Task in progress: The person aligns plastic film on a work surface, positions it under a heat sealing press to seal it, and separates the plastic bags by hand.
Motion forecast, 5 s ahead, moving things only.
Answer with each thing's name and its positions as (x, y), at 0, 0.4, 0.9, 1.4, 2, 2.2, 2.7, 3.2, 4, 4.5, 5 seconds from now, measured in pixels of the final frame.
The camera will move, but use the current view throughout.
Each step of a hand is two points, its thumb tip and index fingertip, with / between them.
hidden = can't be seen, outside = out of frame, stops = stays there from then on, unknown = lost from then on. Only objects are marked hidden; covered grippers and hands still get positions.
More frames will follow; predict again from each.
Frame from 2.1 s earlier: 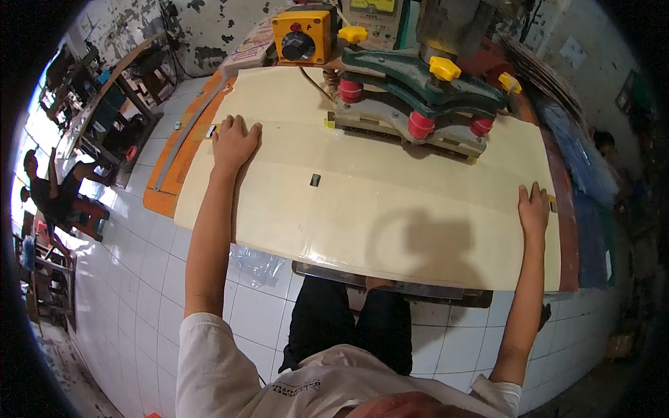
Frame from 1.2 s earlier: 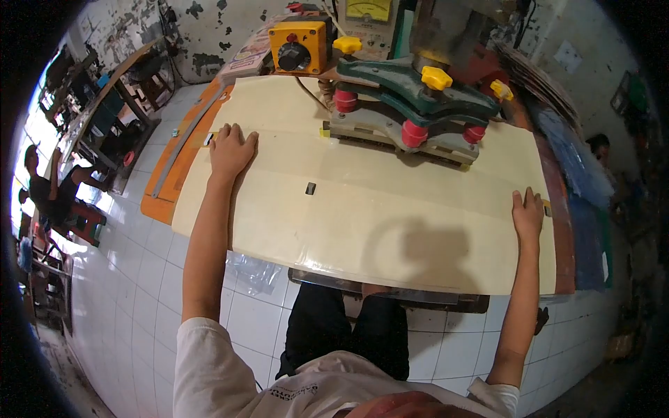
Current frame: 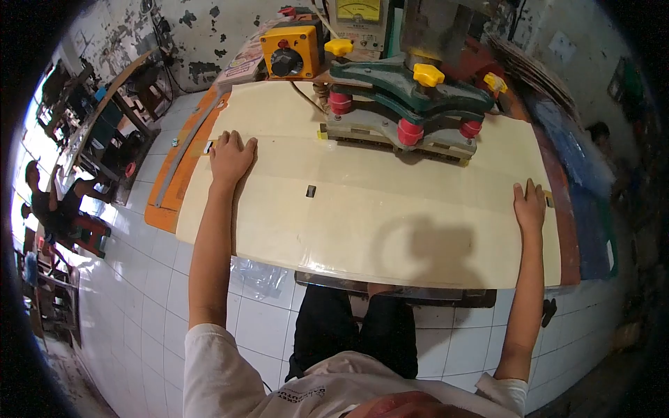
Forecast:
left hand: (253, 141)/(234, 133) (253, 141)/(234, 133) (251, 140)/(233, 133) (242, 137)/(233, 131) (232, 135)/(231, 132) stops

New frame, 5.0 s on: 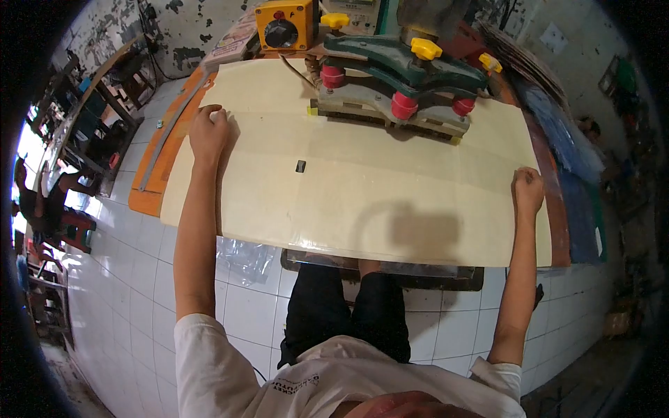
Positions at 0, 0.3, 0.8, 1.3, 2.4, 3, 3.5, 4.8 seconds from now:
clear plastic film sheet: (369, 176) (368, 176) (367, 179) (366, 183) (367, 188) (365, 188) (370, 187) (402, 202)
left hand: (221, 111)/(218, 107) (228, 112)/(224, 106) (247, 120)/(246, 113) (260, 125)/(259, 116) (273, 135)/(271, 117) (279, 135)/(277, 116) (291, 123)/(288, 119) (249, 124)/(242, 135)
right hand: (522, 170)/(524, 171) (516, 173)/(523, 173) (512, 174)/(526, 167) (519, 169)/(519, 161) (529, 186)/(546, 171) (460, 183)/(467, 161) (467, 184)/(469, 174) (538, 190)/(535, 199)

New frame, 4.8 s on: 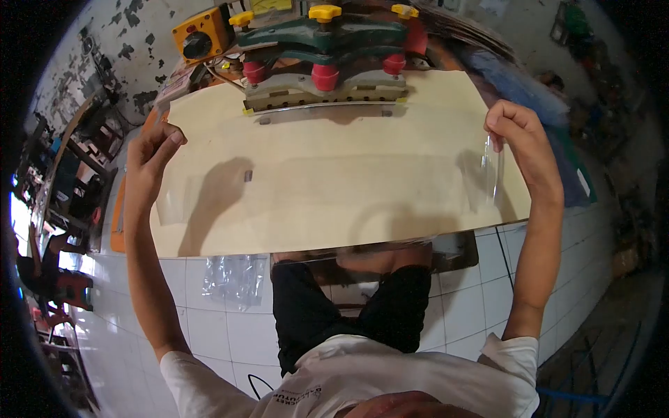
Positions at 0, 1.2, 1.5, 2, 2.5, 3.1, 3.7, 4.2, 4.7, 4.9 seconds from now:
clear plastic film sheet: (329, 167) (304, 191) (306, 186) (316, 184) (323, 183) stops
left hand: (179, 135)/(177, 147) (200, 154)/(188, 162) (226, 136)/(218, 126) (369, 183)/(366, 151) (368, 171)/(364, 140) (368, 172)/(368, 142) (368, 172)/(380, 143) stops
right hand: (490, 119)/(491, 132) (405, 132)/(410, 141) (374, 131)/(383, 136) (406, 132)/(417, 136) (487, 121)/(489, 122) (489, 128)/(486, 119) (481, 98)/(477, 96) (461, 204)/(455, 195) (449, 218)/(445, 212) (475, 190)/(471, 180)

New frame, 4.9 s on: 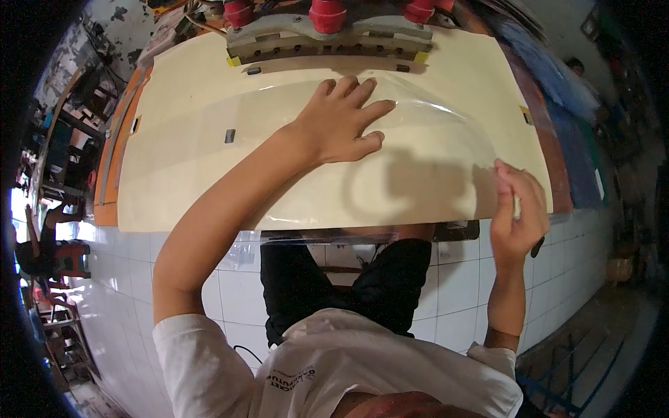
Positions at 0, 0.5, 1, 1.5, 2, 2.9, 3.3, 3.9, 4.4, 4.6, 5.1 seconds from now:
clear plastic film sheet: (316, 144) (315, 145) (326, 157) (327, 153) (324, 148) (342, 167) (342, 169) (338, 168) (334, 171) (332, 170) (315, 162)
left hand: (374, 136)/(389, 100) (373, 136)/(386, 101) (373, 132)/(387, 99) (376, 133)/(382, 86) (372, 133)/(389, 94) (374, 134)/(383, 93) stops
right hand: (504, 181)/(501, 169) (465, 219)/(460, 212) (422, 235)/(420, 233) (422, 233)/(416, 231) (417, 238)/(414, 236) (394, 229)/(407, 230) (385, 234)/(402, 232) (397, 227)/(391, 228) (394, 230)/(401, 228) (393, 230)/(401, 227) (477, 179)/(481, 167)

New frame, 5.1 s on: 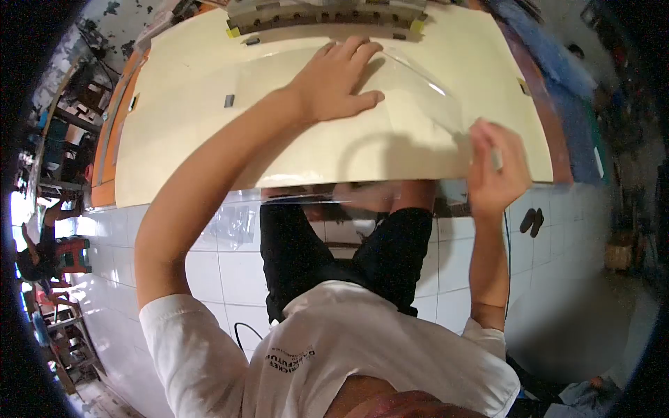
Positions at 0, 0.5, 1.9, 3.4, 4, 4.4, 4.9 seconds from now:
clear plastic film sheet: (314, 120) (319, 112) (321, 109) (350, 124) (305, 123) (356, 119) (348, 121)
left hand: (377, 92)/(378, 45) (305, 183)/(301, 134) (280, 200)/(269, 156) (369, 75)/(376, 22) (404, 65)/(380, 67) (270, 85)/(258, 87) (234, 90)/(246, 60)
right hand: (476, 133)/(479, 120) (512, 71)/(515, 65) (447, 76)/(450, 59) (435, 63)/(445, 52) (449, 85)/(463, 85) (541, 61)/(546, 66) (564, 66)/(566, 70)

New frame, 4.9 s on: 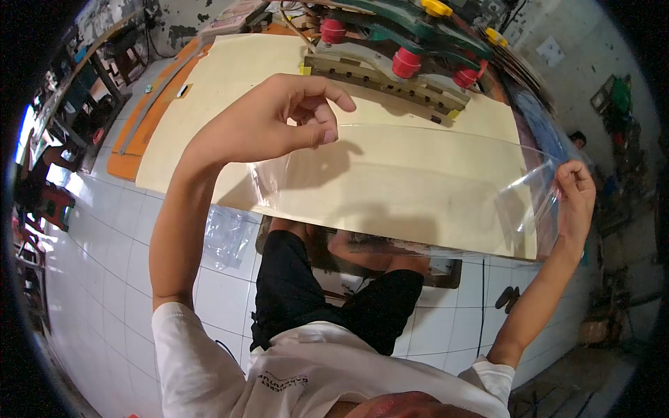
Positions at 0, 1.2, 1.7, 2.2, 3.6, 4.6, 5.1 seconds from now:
clear plastic film sheet: (402, 188) (372, 206) (366, 206) (361, 188) (365, 162) (382, 163) (370, 160)
left hand: (334, 135)/(346, 113) (289, 188)/(296, 161) (247, 165)/(255, 153) (203, 109)/(205, 107) (394, 182)/(401, 147) unknown
right hand: (561, 168)/(562, 170) (466, 231)/(468, 204) (497, 232)/(493, 209) (534, 188)/(533, 187) (409, 188)/(423, 156) (428, 203)/(448, 169) (418, 185)/(423, 152)

